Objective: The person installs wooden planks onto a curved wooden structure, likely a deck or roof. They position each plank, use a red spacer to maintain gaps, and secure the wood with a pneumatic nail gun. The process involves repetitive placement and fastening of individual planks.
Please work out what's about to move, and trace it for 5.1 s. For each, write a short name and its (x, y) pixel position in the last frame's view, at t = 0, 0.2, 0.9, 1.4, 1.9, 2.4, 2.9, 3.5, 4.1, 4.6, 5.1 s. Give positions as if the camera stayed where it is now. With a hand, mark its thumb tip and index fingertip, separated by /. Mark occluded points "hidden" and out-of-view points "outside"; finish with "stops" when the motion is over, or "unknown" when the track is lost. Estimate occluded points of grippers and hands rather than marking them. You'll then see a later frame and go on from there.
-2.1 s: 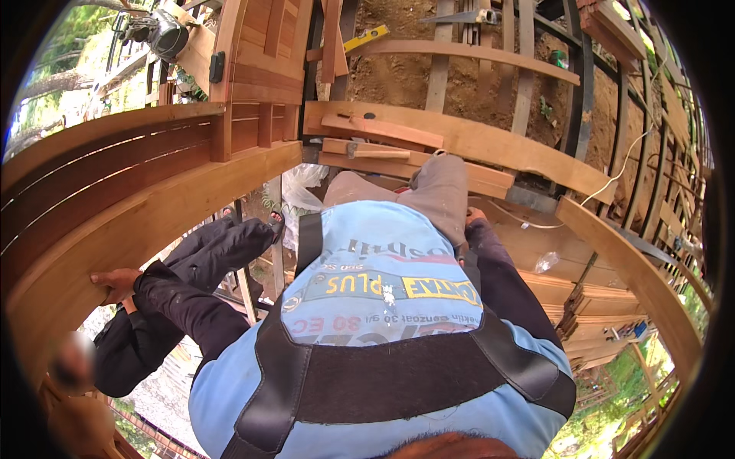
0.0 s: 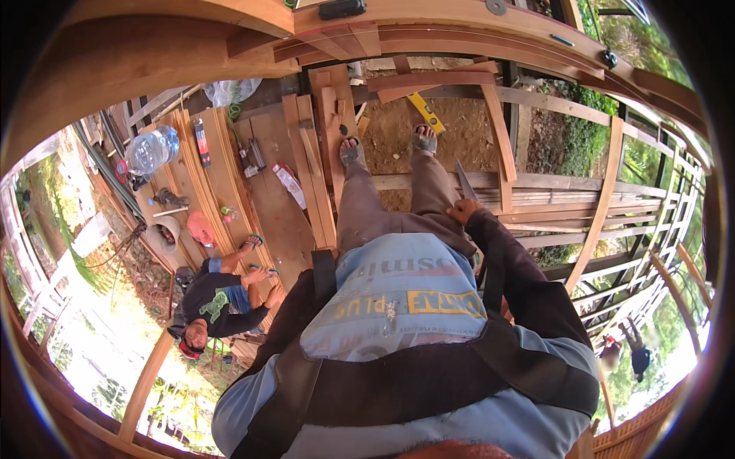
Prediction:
dark reddish wooden plank: (431, 79) (431, 79) (431, 79) (420, 79) (418, 56) (403, 49) (406, 49) (396, 38) (398, 14) (394, 13) (389, 7)
left hand: (342, 250)/(336, 259) (335, 247)/(328, 256) (334, 132)/(324, 137) (366, 92)/(356, 91) (393, 70)/(392, 60) (364, 55)/(366, 47) (388, 63)/(386, 55) (403, 52)/(400, 34) (390, 34)/(378, 24) stops
right hand: (446, 212)/(456, 216) (438, 225)/(449, 229) (436, 124)/(439, 122) (405, 88)/(397, 74) (423, 67)/(417, 49) (439, 56)/(436, 59) (448, 44)/(443, 46) (398, 47)/(403, 40) (396, 41)/(401, 35) (395, 41)/(399, 37) (394, 32)/(397, 26)

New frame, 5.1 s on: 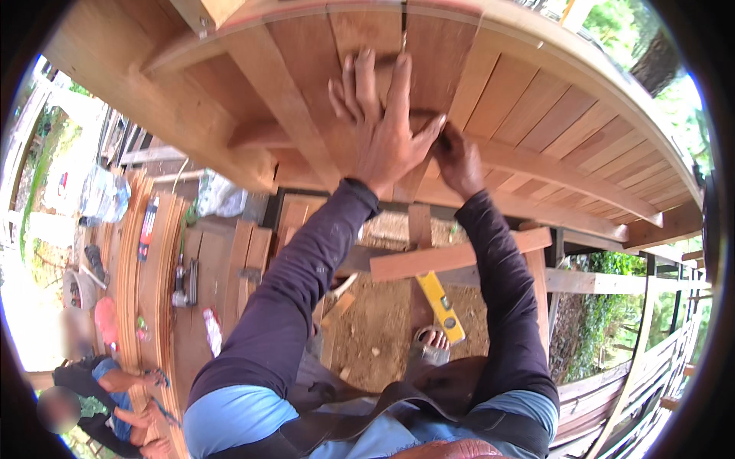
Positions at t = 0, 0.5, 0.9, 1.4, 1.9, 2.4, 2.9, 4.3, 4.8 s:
dark reddish wooden plank: (434, 86) (418, 160) (412, 163) (429, 116) (435, 89) (442, 89) (440, 89) (439, 91) (428, 98)
red strap spacer: (289, 283) (289, 283) (290, 285) (277, 214) (326, 67) (303, 53) (304, 51) (314, 53) (432, 2)
left hand: (440, 121)/(409, 62) (308, 224)/(302, 208) (298, 294)/(289, 285) (278, 216)/(274, 219) (404, 60)/(397, 55) (415, 51)/(400, 59) (417, 48)/(401, 53) (430, 51)/(387, 64) (434, 66)/(378, 76)
right hand: (432, 141)/(438, 133) (435, 130)/(443, 122) (433, 129)/(441, 124) (424, 137)/(438, 135) (424, 134)/(442, 136) (425, 136)/(436, 132) (423, 134)/(435, 131) (421, 137)/(430, 125) (416, 139)/(426, 130)

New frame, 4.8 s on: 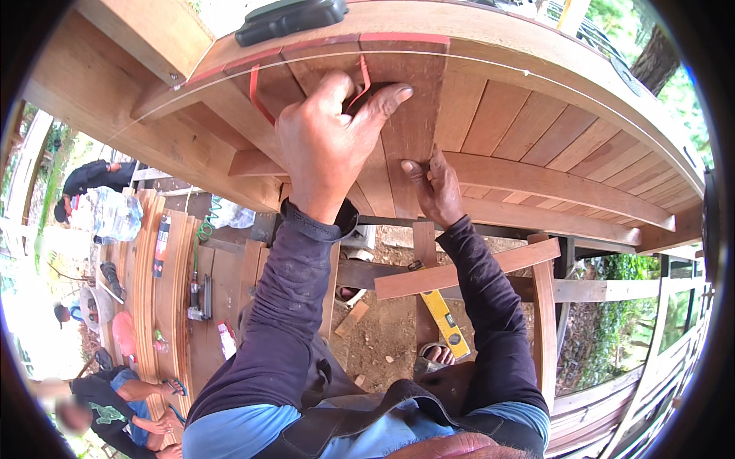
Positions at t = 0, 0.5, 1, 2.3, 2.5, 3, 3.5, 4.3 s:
dark reddish wooden plank: (411, 124) (409, 120) (416, 119) (416, 122) (388, 110) (382, 154) (403, 124) (441, 132)
red strap spacer: (308, 101) (304, 95) (301, 97) (314, 92) (342, 70) (309, 53) (308, 108) (333, 100)
left hand: (408, 95)/(348, 114) (408, 88)/(362, 61) (407, 94)/(378, 27) (422, 99)/(335, 36) (407, 88)/(326, 32) (367, 56)/(309, 40) (421, 106)/(336, 46) (335, 140)/(329, 126)
right hand: (405, 164)/(417, 152) (404, 165)/(414, 150) (406, 167)/(414, 148) (406, 164)/(417, 150) (386, 161)/(394, 152) (490, 253)/(494, 241) (579, 233)/(573, 223) (493, 94)/(502, 100)

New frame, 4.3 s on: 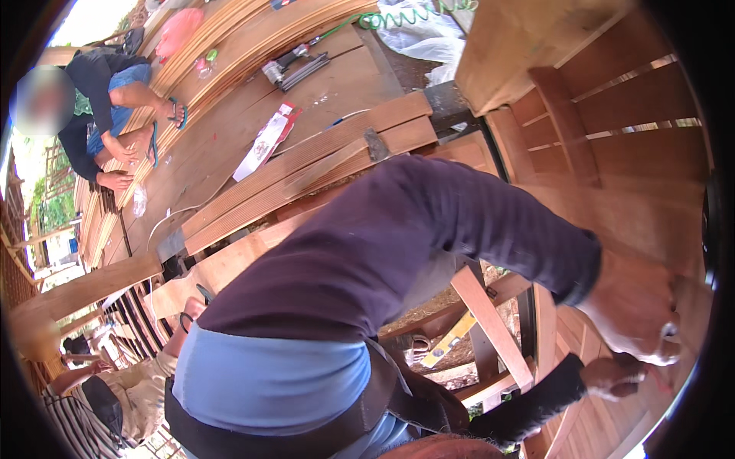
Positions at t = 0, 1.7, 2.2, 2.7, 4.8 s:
dark reddish wooden plank: (626, 365) (595, 382) (602, 360) (609, 334) hidden
pneumatic nail gun: (293, 69) (319, 73) (449, 216) (428, 194) (438, 167)
left hand: (642, 349)/(652, 336) (316, 46)/(312, 61) (436, 175)/(439, 191) (411, 168)/(411, 173) (634, 337)/(692, 324)
right hand: (641, 368)/(637, 366) (627, 379)/(644, 376) unknown

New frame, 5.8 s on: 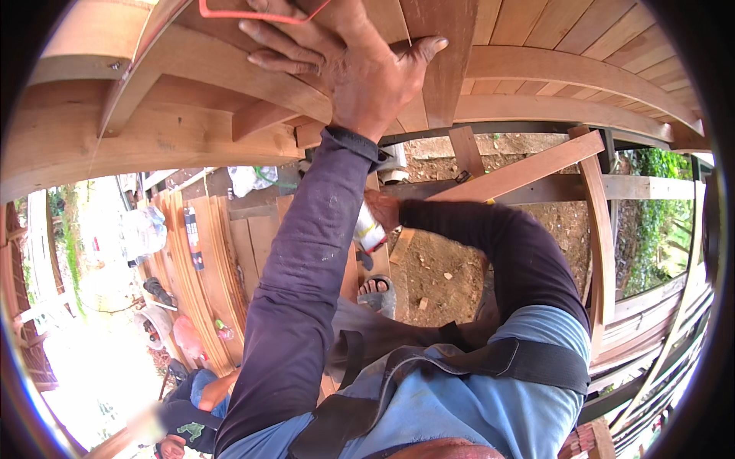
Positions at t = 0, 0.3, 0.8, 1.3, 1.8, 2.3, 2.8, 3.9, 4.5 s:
dark reddish wooden plank: (446, 48) (446, 19) (442, 16) (443, 13) (441, 5) (443, 2) (444, 0) (445, 3) (444, 21)
pneumatic nail gun: (365, 224) (421, 162) (490, 186) (554, 145) (556, 98) (567, 82) (563, 86) (520, 89) (481, 175)
right hand: (360, 237)/(338, 213) (397, 179)/(399, 162) (473, 186)/(479, 177) (479, 158)/(508, 124) (445, 131)/(469, 96) (453, 128)/(477, 85) (462, 135)/(478, 90) (443, 139)/(462, 102) (478, 177)/(468, 125)

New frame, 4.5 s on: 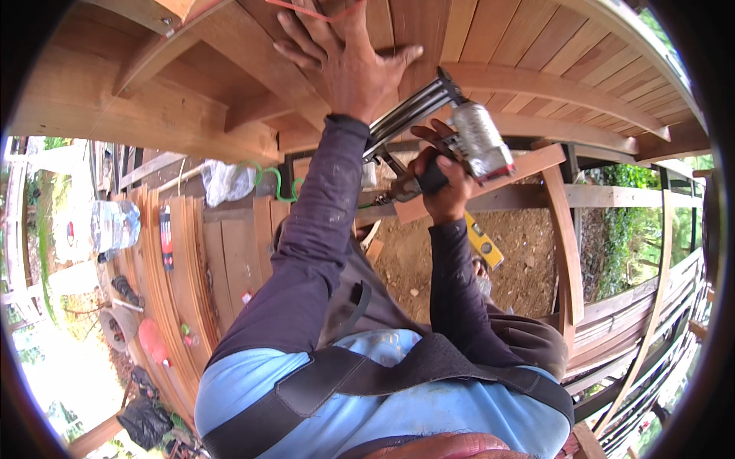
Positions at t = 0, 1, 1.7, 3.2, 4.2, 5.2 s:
dark reddish wooden plank: (419, 34) (473, 63) stops
light brown wooden plank: (488, 181) (488, 181) (488, 181) (526, 111) (499, 43) (477, 44)
red strap spacer: (316, 9) hidden outside (408, 47) (405, 6) (412, 11)
pneumatic nail gun: (442, 138) (361, 221) (390, 217) stops
left hand: (414, 54)/(355, 1) (347, 10)/outside (339, 11)/(332, 15) (427, 26)/(416, 25) outside outside
right hand: (442, 162)/(435, 122) (341, 225)/(338, 223) (352, 187)/(359, 200) (520, 119)/(512, 116) (482, 65)/(495, 38) (472, 59)/(472, 51)

